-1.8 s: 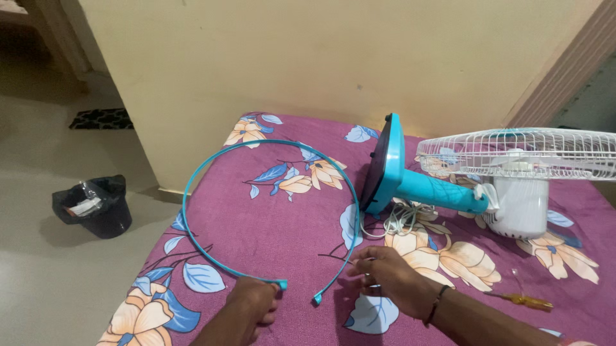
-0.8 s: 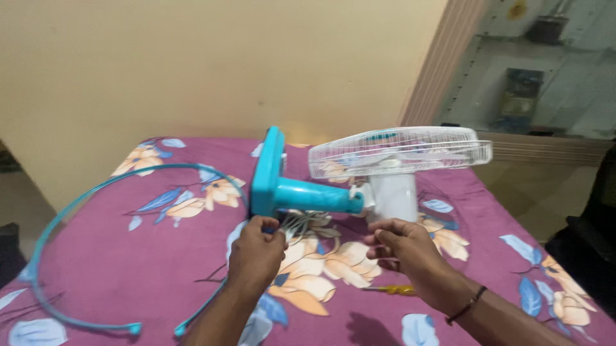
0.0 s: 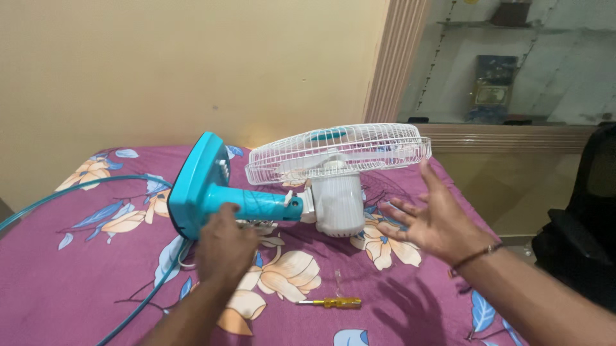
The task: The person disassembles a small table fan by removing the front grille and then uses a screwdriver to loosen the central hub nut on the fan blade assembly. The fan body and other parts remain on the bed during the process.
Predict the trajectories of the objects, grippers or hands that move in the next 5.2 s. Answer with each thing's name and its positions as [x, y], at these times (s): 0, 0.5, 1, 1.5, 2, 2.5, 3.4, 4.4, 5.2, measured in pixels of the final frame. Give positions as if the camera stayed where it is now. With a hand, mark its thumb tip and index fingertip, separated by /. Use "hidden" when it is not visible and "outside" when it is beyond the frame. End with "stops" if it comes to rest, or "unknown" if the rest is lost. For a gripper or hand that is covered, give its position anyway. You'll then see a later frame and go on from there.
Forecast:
white wire front grille with teal center: [332, 141] [326, 145] [328, 143] [314, 145] [303, 140] [305, 139] [305, 138] [300, 132] [333, 116]
left hand: [251, 227]/[233, 209] [184, 213]/[145, 196] [200, 206]/[164, 204] [194, 204]/[163, 208] [202, 206]/[173, 209] [206, 201]/[170, 192] [243, 223]/[240, 187] [257, 227]/[258, 206] [256, 220]/[259, 190]
right hand: [427, 166]/[421, 197] [396, 120]/[383, 140] [384, 135]/[370, 139] [378, 135]/[365, 146] [378, 134]/[366, 145] [389, 118]/[409, 137] [367, 126]/[380, 145] [360, 100]/[359, 110] [405, 80]/[399, 88]

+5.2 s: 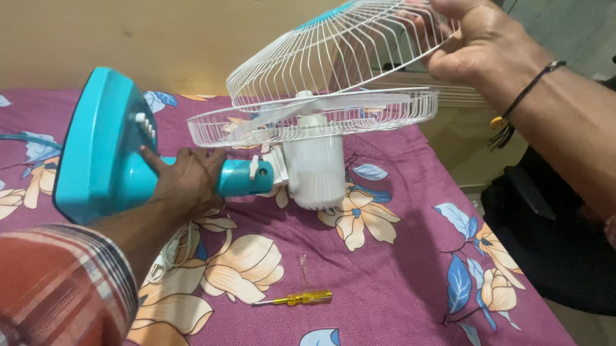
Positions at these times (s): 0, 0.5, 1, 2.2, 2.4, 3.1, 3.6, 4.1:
teal and white table fan body: [258, 175] [259, 179] [261, 194] [261, 194] [261, 194] [261, 194] [261, 194] [252, 190]
white wire front grille with teal center: [339, 53] [352, 29] outside outside outside outside outside outside
left hand: [221, 207]/[219, 164] [225, 214]/[206, 162] [167, 272]/[140, 229] unknown
right hand: outside/[425, 9] outside outside outside outside outside/[402, 342] [360, 296]/[365, 272] [349, 218]/[362, 199]

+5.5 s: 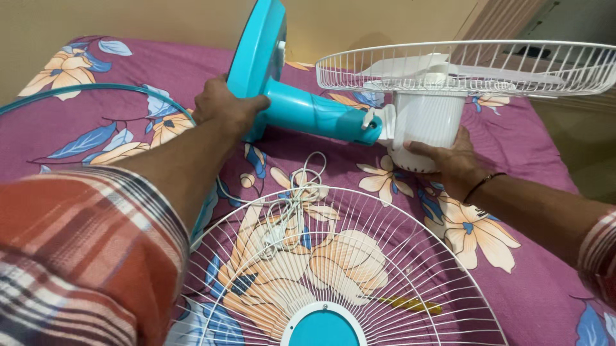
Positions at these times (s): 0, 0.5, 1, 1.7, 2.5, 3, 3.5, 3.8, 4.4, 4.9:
teal and white table fan body: [370, 125] [368, 122] [365, 108] stops
white wire front grille with teal center: [324, 327] [324, 327] outside outside outside outside [379, 304] [393, 326] [383, 303] [382, 302]
yellow screwdriver: [407, 304] [407, 304] [407, 304] [407, 304] [452, 254] outside [525, 345] [521, 332] outside outside
left hand: [267, 102]/[235, 85] [261, 116]/[222, 95] [167, 282]/[124, 250] outside outside outside/[220, 332] [229, 326]/[211, 286] [234, 315]/[225, 268] outside/[313, 318] outside/[307, 336]
right hand: [409, 148]/[433, 128] [441, 165]/[469, 149] [468, 266]/[455, 277] [435, 289]/[426, 261] [462, 258]/[467, 248] [567, 332]/[546, 307] [539, 334]/[519, 317] [532, 317]/[518, 304] outside/[513, 328] [558, 335]/[529, 309]

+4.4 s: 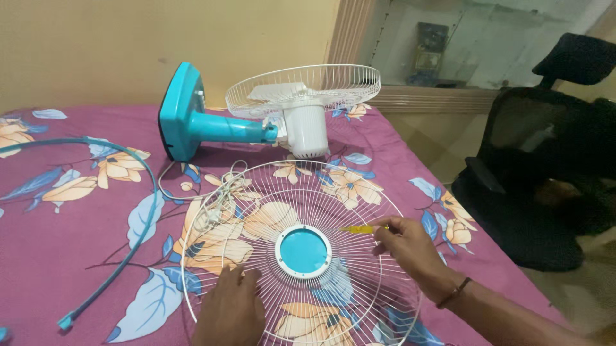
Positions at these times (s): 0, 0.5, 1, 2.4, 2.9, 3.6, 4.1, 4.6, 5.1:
yellow screwdriver: [360, 230] [376, 227] [380, 235] [360, 246] [357, 250] [353, 251] [347, 250] [345, 254] [341, 252]
left hand: [255, 299]/[254, 273] [259, 302]/[251, 281] [293, 293]/[274, 278] [300, 309]/[270, 262] [295, 317]/[266, 267] [297, 318]/[266, 266] [298, 320]/[268, 268] stops
right hand: [378, 232]/[371, 231] [390, 225]/[378, 219] [385, 228]/[378, 227] [366, 234]/[365, 240] [366, 236]/[365, 241] [362, 237]/[361, 243] [351, 232]/[359, 240] [348, 236]/[355, 243] [347, 235]/[338, 236]

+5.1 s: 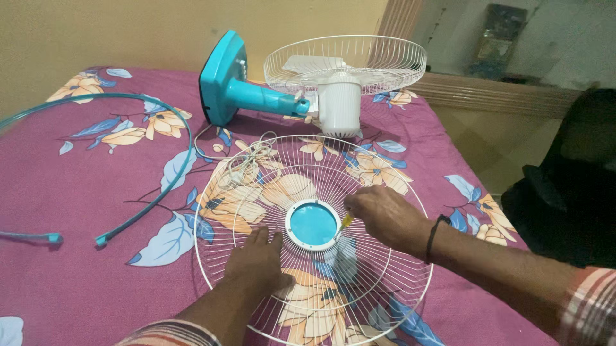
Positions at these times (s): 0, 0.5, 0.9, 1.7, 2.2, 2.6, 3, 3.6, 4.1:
yellow screwdriver: [346, 222] [349, 221] [355, 225] [354, 226] [349, 229] [351, 228] [354, 223] stops
left hand: [292, 284]/[277, 231] [286, 283]/[277, 232] [284, 275]/[276, 241] [282, 277]/[275, 239] [281, 278]/[276, 238] [281, 277]/[276, 237] [281, 280]/[275, 245] [273, 287]/[269, 252] [276, 288]/[268, 252]
right hand: [357, 209]/[349, 209] [359, 211]/[351, 211] [364, 217]/[362, 218] [361, 214]/[363, 220] [356, 218]/[357, 224] [360, 222]/[359, 221] [361, 216]/[366, 217] [367, 215]/[370, 217] [362, 209]/[366, 213]

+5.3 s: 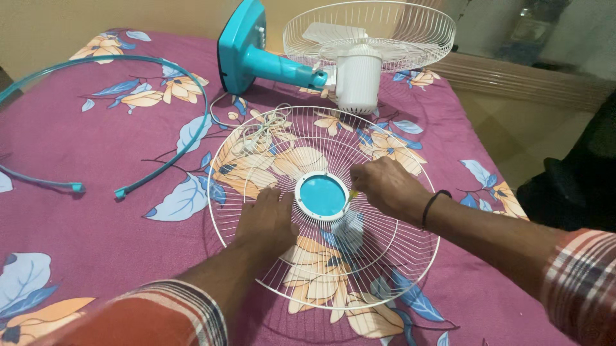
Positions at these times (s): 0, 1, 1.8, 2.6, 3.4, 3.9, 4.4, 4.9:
yellow screwdriver: [352, 195] [364, 203] [370, 201] [369, 200] [368, 196] [361, 196] stops
left hand: [295, 227]/[288, 196] [307, 216]/[296, 194] [298, 224]/[288, 201] [299, 234]/[288, 212] [302, 237]/[291, 217] [298, 235]/[288, 217] [294, 234]/[285, 218] [293, 237]/[285, 219]
right hand: [359, 184]/[359, 186] [376, 197]/[377, 198] [383, 196]/[380, 204] [378, 192]/[379, 196] [377, 188]/[380, 195] [363, 185]/[369, 195] [364, 190]/[364, 194] [369, 184]/[363, 189]

